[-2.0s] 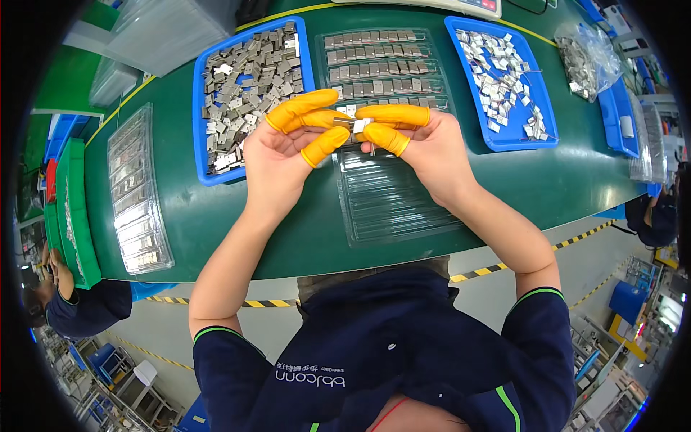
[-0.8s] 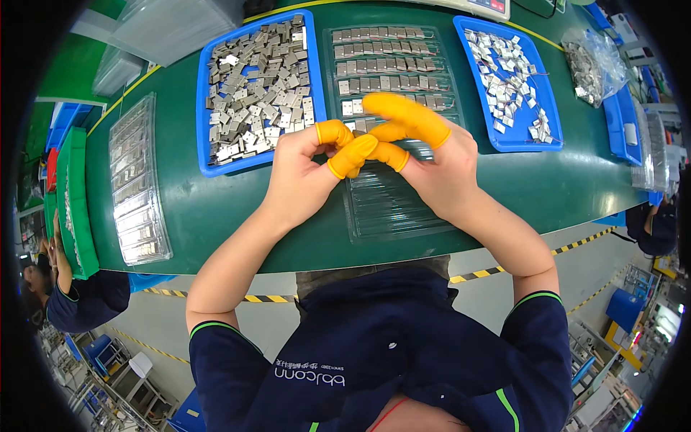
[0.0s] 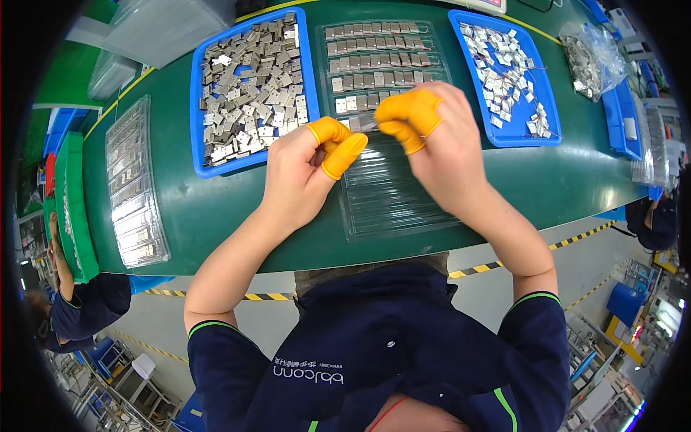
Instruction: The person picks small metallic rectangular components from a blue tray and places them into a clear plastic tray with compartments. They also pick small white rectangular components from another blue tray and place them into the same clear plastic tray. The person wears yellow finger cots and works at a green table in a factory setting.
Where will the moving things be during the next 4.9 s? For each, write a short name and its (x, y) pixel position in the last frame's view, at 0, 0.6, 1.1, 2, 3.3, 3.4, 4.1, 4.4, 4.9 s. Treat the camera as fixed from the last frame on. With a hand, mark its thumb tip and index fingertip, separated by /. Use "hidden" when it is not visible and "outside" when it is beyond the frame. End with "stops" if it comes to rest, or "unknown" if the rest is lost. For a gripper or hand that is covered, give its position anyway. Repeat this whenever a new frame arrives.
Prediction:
metal connector shell: hidden hidden hidden (335, 73) (379, 133) (381, 137) (373, 126) (369, 121) (386, 123)
white plastic insert: hidden hidden hidden (499, 34) (392, 138) (395, 142) hidden hidden hidden
left hand: (356, 145)/(346, 143) (303, 109)/(296, 101) (270, 92)/(259, 71) (320, 89)/(329, 79) (364, 136)/(374, 121) (367, 140)/(377, 125) (364, 126)/(369, 133) (358, 123)/(369, 132) (342, 111)/(356, 115)
right hand: (402, 131)/(391, 113) (396, 134)/(392, 120) (497, 68)/(505, 46) (503, 41)/(510, 31) (395, 148)/(385, 125) (398, 149)/(385, 126) (392, 128)/(384, 104) (400, 124)/(387, 114) (418, 125)/(408, 116)

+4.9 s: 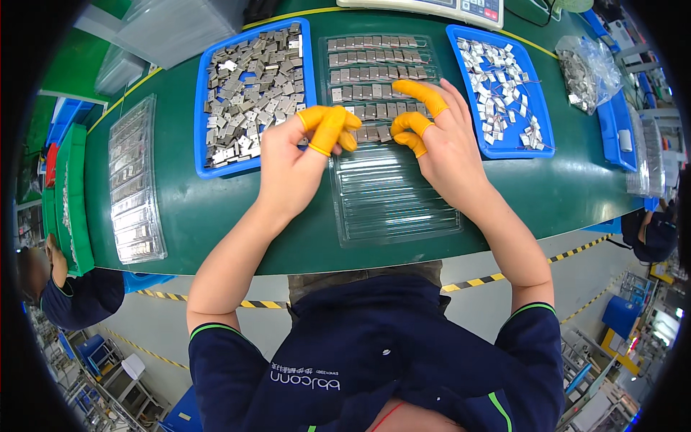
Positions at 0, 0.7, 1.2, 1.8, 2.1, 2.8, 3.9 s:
metal connector shell: hidden hidden hidden (345, 122) (363, 129) (359, 127) (379, 109)
white plastic insert: hidden hidden hidden (437, 51) (384, 108) hidden hidden
left hand: (339, 119)/(353, 123) (258, 100)/(252, 87) (272, 105)/(270, 90) (334, 120)/(334, 105) (352, 136)/(354, 116) (348, 127)/(351, 112) (346, 97)/(346, 92)
right hand: (413, 135)/(403, 125) (487, 97)/(494, 83) (493, 80)/(496, 72) (454, 63)/(449, 46) (401, 129)/(399, 100) unknown

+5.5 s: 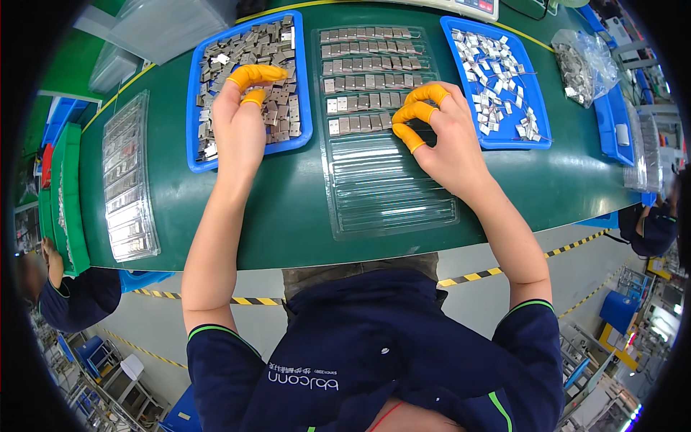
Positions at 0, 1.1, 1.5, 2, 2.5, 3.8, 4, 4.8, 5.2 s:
metal connector shell: hidden hidden (285, 71) (320, 83) (359, 121) (396, 123) stops
white plastic insert: hidden hidden (502, 73) (482, 54) (372, 119) hidden hidden hidden hidden
left hand: (255, 105)/(277, 71) (256, 85)/(257, 70) (273, 73)/(278, 64) (312, 93)/(315, 75) (343, 130)/(345, 109) (307, 93)/(309, 73) (304, 94)/(309, 75) (268, 82)/(258, 64) (268, 88)/(254, 71)
right hand: (408, 131)/(406, 118) (498, 76)/(505, 69) (509, 71)/(509, 65) (482, 67)/(480, 49) (386, 124)/(381, 111) (418, 128)/(414, 119) (417, 133)/(410, 122) (481, 82)/(481, 65) (480, 97)/(486, 85)

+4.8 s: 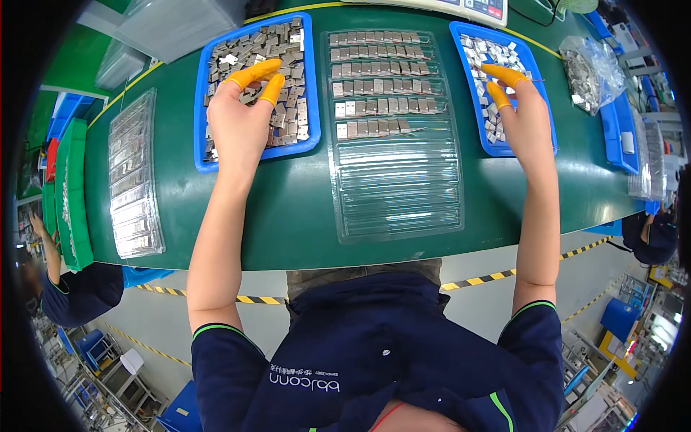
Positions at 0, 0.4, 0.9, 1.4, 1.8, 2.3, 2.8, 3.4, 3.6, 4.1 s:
metal connector shell: hidden hidden hidden (324, 88) (341, 93) (353, 108) (356, 114) (365, 119) (374, 134) (392, 145)
white plastic insert: hidden hidden (499, 80) (503, 62) (399, 100) (386, 105) (385, 110) (378, 120) (385, 141) (395, 151)
left hand: (277, 84)/(268, 65) (277, 90)/(263, 73) (284, 73)/(273, 68) (319, 89)/(324, 78) (341, 113)/(336, 95) (353, 118)/(349, 102) (354, 119)/(352, 103) (353, 129)/(353, 109) (361, 139)/(361, 118) (376, 155)/(378, 131)
right hand: (489, 89)/(490, 72) (488, 104)/(494, 92) (506, 87)/(510, 82) (512, 68)/(510, 54) (402, 108)/(395, 89) (395, 114)/(390, 95) (400, 121)/(400, 100) (384, 136)/(387, 108) (383, 152)/(377, 125) (392, 164)/(386, 142)

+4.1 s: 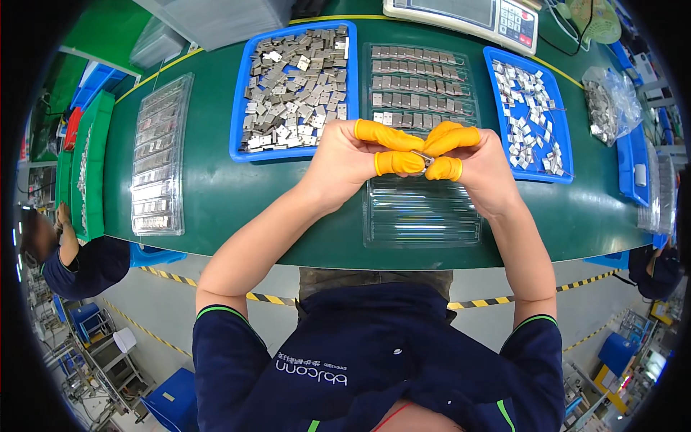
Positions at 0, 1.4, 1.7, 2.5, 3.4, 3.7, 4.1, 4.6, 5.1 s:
metal connector shell: (422, 158) (443, 141) stops
metal connector shell: hidden hidden hidden (347, 86) (380, 112) (396, 128) (400, 136) (413, 160) (453, 142)
white plastic insert: hidden hidden hidden (498, 86) (415, 108) (414, 131) (414, 136) hidden hidden
left hand: (412, 164)/(415, 142) (300, 86)/(291, 69) (294, 87)/(283, 76) (347, 92)/(346, 75) (379, 123)/(376, 98) (386, 136)/(386, 116) (394, 145)/(394, 122) (401, 165)/(408, 143) (364, 110)/(367, 93)
right hand: (425, 174)/(421, 153) (513, 120)/(516, 98) (516, 121)/(519, 108) (503, 98)/(500, 74) (427, 119)/(424, 108) (429, 140)/(425, 129) (420, 155)/(419, 139) (418, 169)/(413, 147) (474, 152)/(475, 142)

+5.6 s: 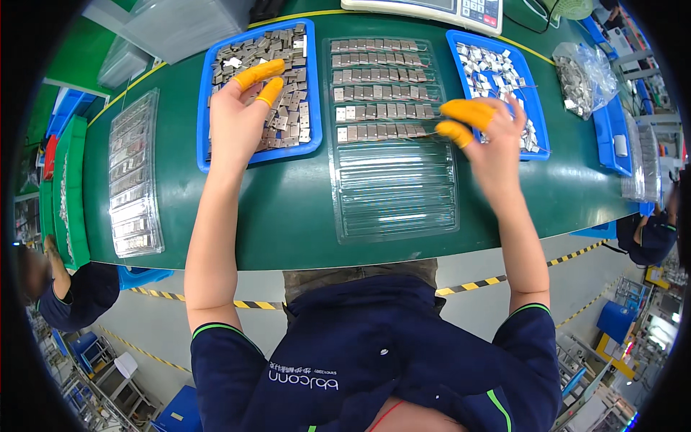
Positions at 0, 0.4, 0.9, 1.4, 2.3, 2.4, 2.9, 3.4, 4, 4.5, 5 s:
metal connector shell: hidden hidden hidden hidden (372, 137) (376, 139) (369, 128) (376, 154) (376, 133) (349, 131) (350, 157)
white plastic insert: hidden hidden hidden (502, 79) (419, 94) (400, 111) (387, 126) (390, 157) hidden hidden hidden
left hand: (276, 84)/(275, 67) (279, 90)/(266, 81) (265, 75)/(257, 70) (255, 79)/(250, 74) (365, 145)/(369, 118) (364, 149)/(367, 119) (357, 141)/(354, 114) (367, 161)/(371, 141) (373, 155)/(372, 152) (353, 142)/(361, 159) (357, 171)/(359, 170)
right hand: (452, 126)/(453, 111) (488, 107)/(491, 95) (486, 100)/(487, 92) (500, 83)/(507, 72) (426, 95)/(415, 89) (412, 111)/(405, 101) (401, 132)/(398, 116) (391, 165)/(386, 148) (393, 148)/(394, 124) (381, 163)/(391, 120) (372, 191)/(372, 168)

